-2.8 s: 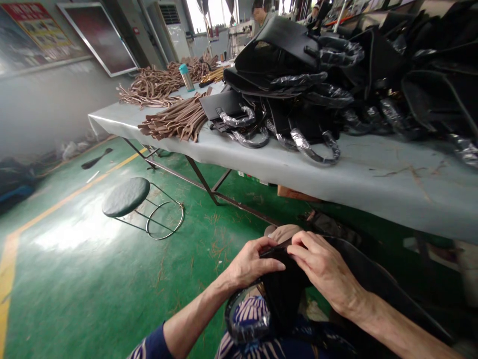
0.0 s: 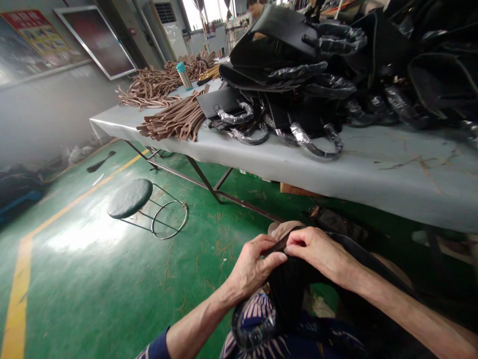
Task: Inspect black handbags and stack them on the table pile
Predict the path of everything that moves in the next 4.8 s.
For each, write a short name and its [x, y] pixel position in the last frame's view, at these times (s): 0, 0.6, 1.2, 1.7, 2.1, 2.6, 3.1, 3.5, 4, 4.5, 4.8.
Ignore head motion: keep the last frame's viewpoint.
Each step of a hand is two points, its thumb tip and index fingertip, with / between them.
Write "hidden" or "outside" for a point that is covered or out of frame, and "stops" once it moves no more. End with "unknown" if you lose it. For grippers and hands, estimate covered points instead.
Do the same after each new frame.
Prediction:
black handbag with plastic-wrapped handles: [306, 294] [306, 295] [305, 294] [307, 295] [311, 291] [310, 289] [310, 288] [313, 288] stops
left hand: [286, 253]/[287, 258] [276, 253]/[282, 263] [273, 253]/[282, 264] [280, 251]/[283, 257] [286, 255]/[287, 257] [283, 252]/[280, 258] [286, 250]/[280, 259] [287, 250]/[285, 257] [303, 239]/[304, 236] [295, 237]/[295, 241] [293, 238]/[293, 242]
right hand: [288, 247]/[298, 259] [289, 250]/[296, 258] [291, 243]/[294, 244] unknown

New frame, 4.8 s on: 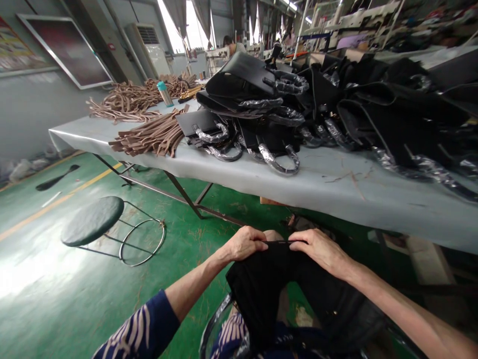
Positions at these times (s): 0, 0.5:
left hand: [267, 247]/[267, 251] [283, 247]/[279, 245]

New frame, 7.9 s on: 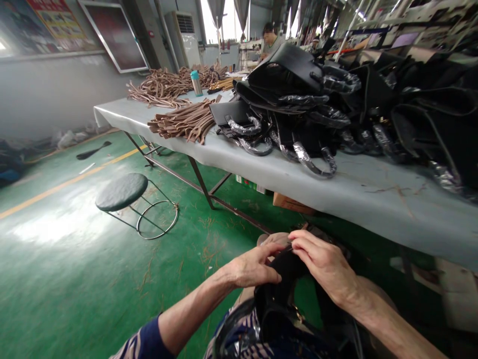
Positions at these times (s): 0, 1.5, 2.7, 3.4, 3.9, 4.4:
black handbag with plastic-wrapped handles: [295, 304] [313, 307] [314, 304] [309, 302] [308, 302] [313, 303]
left hand: [280, 284]/[291, 252] [306, 257]/[314, 256] [297, 250]/[299, 257] [300, 250]/[297, 244] [288, 272]/[296, 261] [314, 282]/[311, 271]
right hand: [298, 245]/[292, 252] [322, 252]/[313, 248] [350, 272]/[336, 253] [313, 249]/[299, 244] [310, 252]/[300, 253] [315, 256]/[308, 258]

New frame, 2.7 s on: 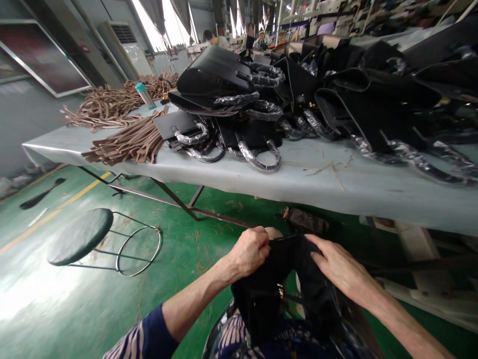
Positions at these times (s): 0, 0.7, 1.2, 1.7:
left hand: [265, 248]/[267, 255] [268, 247]/[264, 242] [260, 274]/[266, 260] [279, 279]/[279, 266]
right hand: [314, 253]/[302, 237] [279, 242]/[266, 241] [276, 246]/[268, 250] [279, 250]/[275, 253]

